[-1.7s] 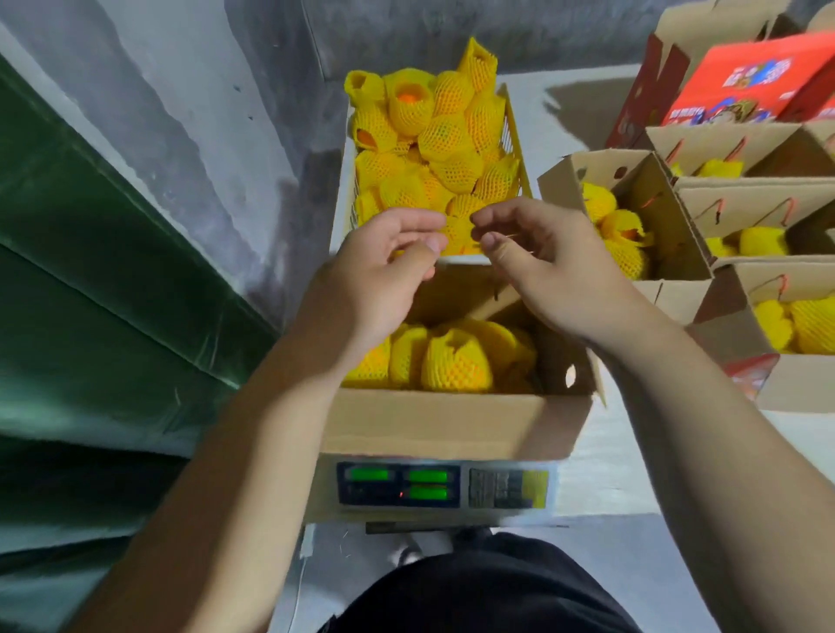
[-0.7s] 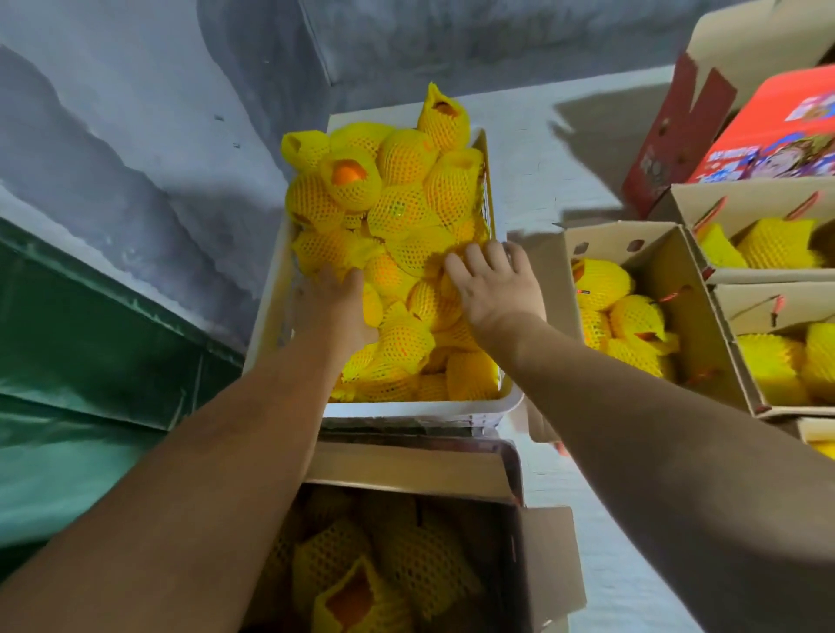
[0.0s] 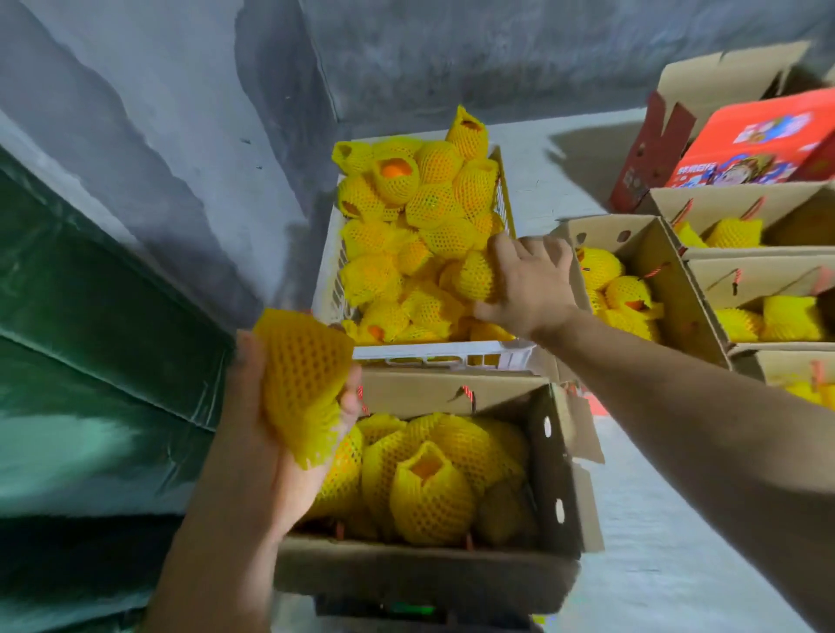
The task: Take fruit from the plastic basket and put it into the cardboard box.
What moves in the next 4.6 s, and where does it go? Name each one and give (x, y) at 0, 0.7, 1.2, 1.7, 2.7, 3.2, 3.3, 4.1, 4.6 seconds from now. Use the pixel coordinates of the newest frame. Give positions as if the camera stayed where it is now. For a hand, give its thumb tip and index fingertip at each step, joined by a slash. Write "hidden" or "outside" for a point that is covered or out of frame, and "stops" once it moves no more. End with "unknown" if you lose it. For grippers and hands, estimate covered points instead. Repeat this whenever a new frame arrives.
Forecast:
fruit in yellow foam net: (303, 378) (285, 416) (343, 441) (332, 428) (381, 421) stops
fruit in yellow foam net: (476, 277) (554, 562) (519, 614) (519, 620) (482, 582) (523, 395) (504, 425) (480, 444) (480, 444)
left hand: (257, 347)/(330, 323) (225, 415)/(283, 403) (272, 427)/(327, 412) (262, 400)/(292, 408) outside outside outside outside (206, 536)/(239, 491)
right hand: (475, 307)/(497, 258) outside outside outside outside (457, 628)/(533, 487) (456, 610)/(514, 468) outside (364, 522)/(361, 483)

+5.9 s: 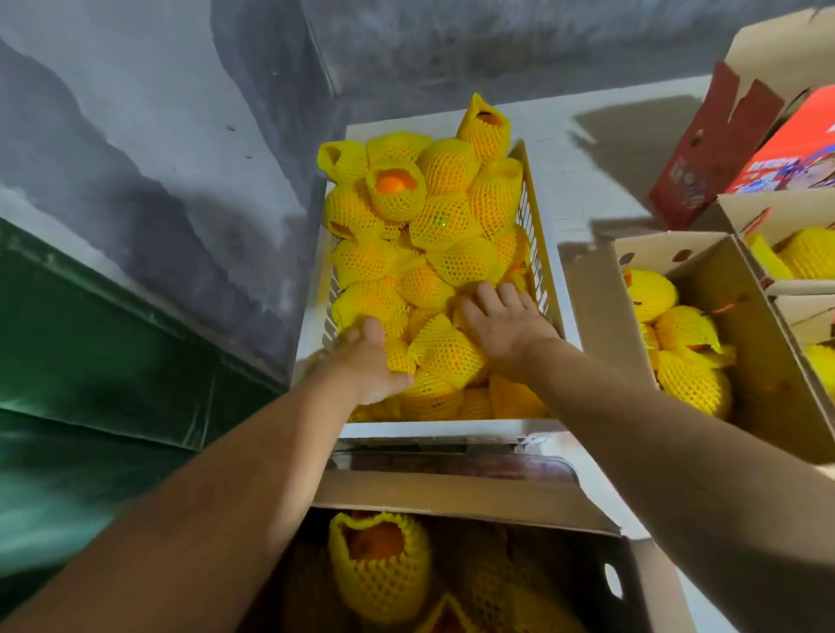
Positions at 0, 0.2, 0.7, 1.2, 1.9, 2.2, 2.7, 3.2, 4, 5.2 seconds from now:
fruit in yellow foam net: (484, 129) (484, 129) (482, 130) (475, 146) (436, 243) (453, 292) (417, 267) (357, 493) outside outside
fruit in yellow foam net: hidden hidden hidden hidden hidden hidden (495, 265) (513, 432) outside outside
fruit in yellow foam net: (395, 191) (395, 191) (411, 198) (453, 302) stops
left hand: (411, 379)/(379, 336) (413, 368)/(379, 317) (430, 229)/(412, 182) (405, 149)/(368, 112) (432, 286)/(417, 260) (480, 325)/(435, 238) (451, 268)/(403, 231) (281, 621)/(397, 442) unknown
right hand: (474, 334)/(459, 299) (479, 337)/(467, 301) (477, 157)/(500, 101) (416, 180)/(441, 143) (421, 245)/(419, 235) (432, 290)/(419, 251) (517, 294)/(490, 229) outside/(495, 480) unknown

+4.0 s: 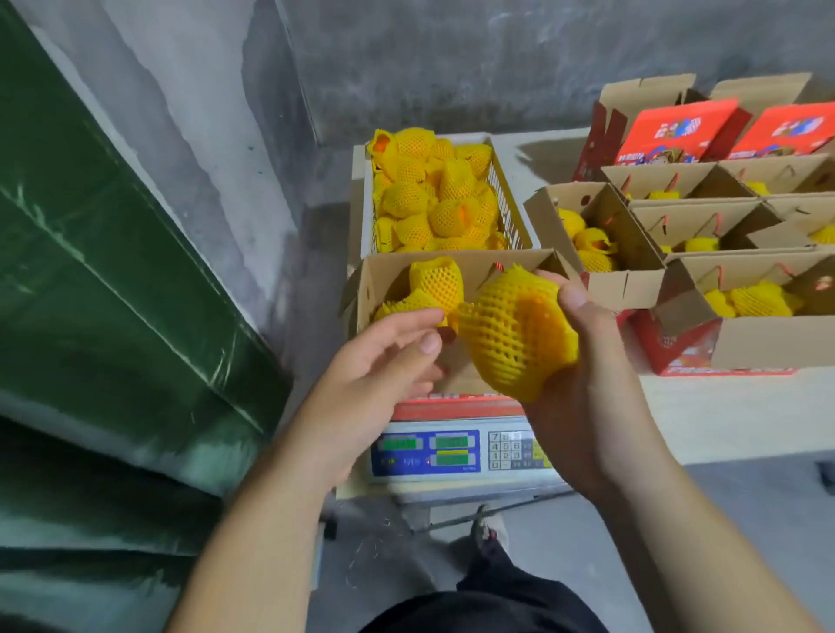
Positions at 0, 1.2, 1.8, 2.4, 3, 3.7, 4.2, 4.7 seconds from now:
fruit in yellow foam net: (518, 333) (487, 297) (526, 288) stops
fruit in yellow foam net: (453, 217) (453, 217) (453, 217) (453, 217) (453, 217) (438, 215) (450, 198) (525, 228)
left hand: (440, 339)/(442, 308) (409, 376)/(414, 350) (389, 350)/(399, 329) (369, 354)/(382, 337) (429, 298)/(438, 274) (454, 250)/(462, 233) (449, 246)/(459, 223) (446, 293)/(454, 264)
right hand: (554, 294)/(521, 281) (457, 337)/(494, 258) (472, 336)/(478, 302) (428, 355)/(421, 321) (478, 301)/(470, 282) (441, 221)/(439, 185) (443, 194)/(440, 175) (532, 188)/(552, 164)

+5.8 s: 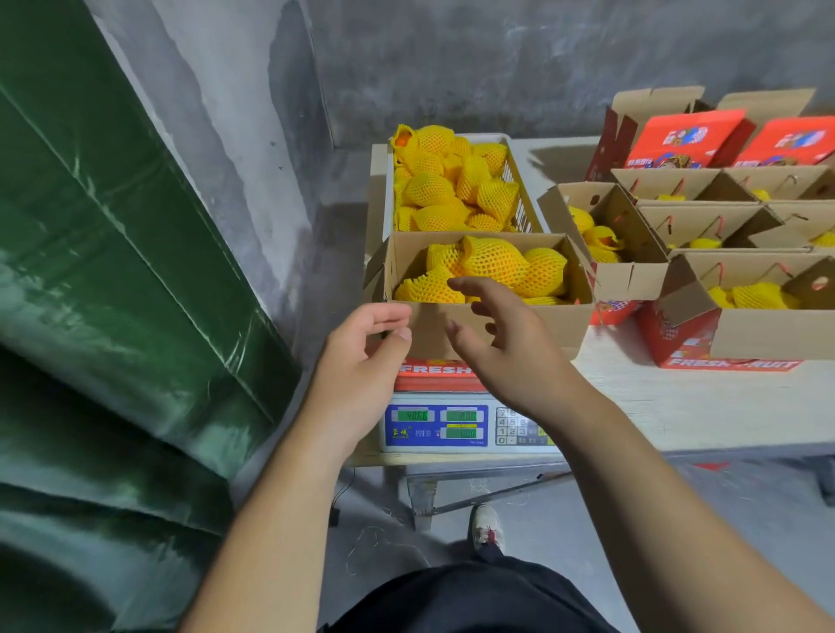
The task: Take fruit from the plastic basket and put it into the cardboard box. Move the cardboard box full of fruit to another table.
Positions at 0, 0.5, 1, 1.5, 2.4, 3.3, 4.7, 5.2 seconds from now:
cardboard fruit box: (480, 307) (480, 307) (471, 315) (467, 331) (664, 335) outside outside outside
left hand: (403, 324)/(409, 303) (397, 303)/(411, 281) (412, 275)/(399, 250) (393, 287)/(419, 265) (652, 254)/(666, 217) outside outside outside
right hand: (450, 319)/(450, 279) (462, 307)/(465, 265) (558, 296)/(566, 268) (571, 279)/(561, 296) outside outside outside outside

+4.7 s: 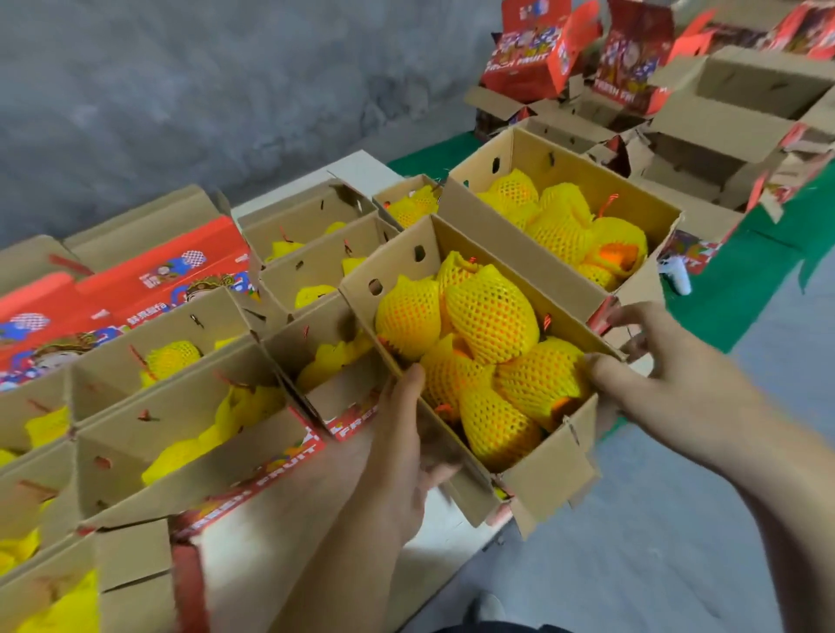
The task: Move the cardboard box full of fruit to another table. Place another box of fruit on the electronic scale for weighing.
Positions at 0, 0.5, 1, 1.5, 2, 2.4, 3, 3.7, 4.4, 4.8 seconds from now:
cardboard fruit box: (483, 365) (505, 330) (514, 333) (522, 331) (516, 314) (516, 314) (516, 314) (516, 314) hidden hidden
cardboard fruit box: (85, 587) (85, 587) (85, 587) (85, 587) (85, 587) (85, 587) outside outside outside outside
left hand: (444, 374)/(428, 367) (460, 352)/(392, 292) (486, 348)/(406, 320) (508, 395)/(408, 335) (391, 375)/(382, 345) (135, 512)/(146, 487) outside outside outside unknown
right hand: (583, 354)/(596, 338) (614, 346)/(589, 352) (641, 350)/(605, 359) (636, 332)/(603, 321) (437, 354)/(416, 324) (245, 471)/(228, 443) (93, 614)/(109, 561) outside/(150, 615) outside outside

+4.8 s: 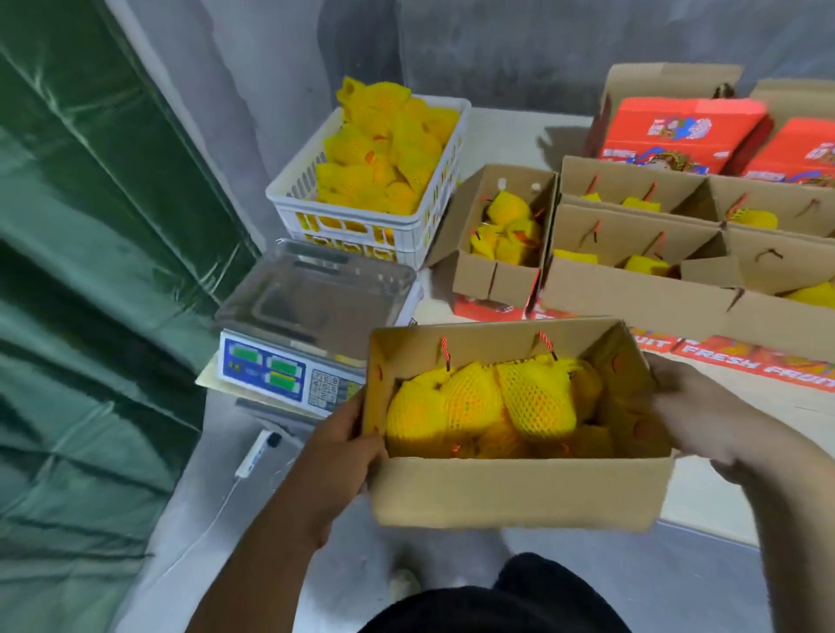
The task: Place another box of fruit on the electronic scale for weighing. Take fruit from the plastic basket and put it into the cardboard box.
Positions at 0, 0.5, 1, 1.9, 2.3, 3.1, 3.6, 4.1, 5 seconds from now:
cardboard fruit box: (515, 424) (380, 312) (310, 266) (322, 262) stops
fruit in yellow foam net: hidden (353, 147) (353, 147) (353, 147) (353, 147) (353, 147) (353, 147) (350, 141) (275, 126)
left hand: (377, 433)/(393, 395) (240, 320)/(261, 279) (216, 231)/(231, 210) (159, 319)/(175, 303) (139, 387)/(156, 376) (161, 230)/(174, 219) (294, 127)/(304, 118) (356, 164)/(381, 147) (270, 99)/(280, 104)
right hand: (604, 399)/(589, 379) (474, 278)/(439, 254) (371, 238)/(362, 210) (216, 370)/(250, 320) (159, 418)/(177, 377) (206, 276)/(218, 234) (363, 176)/(381, 154) (426, 188)/(420, 155) (393, 182)/(415, 152)

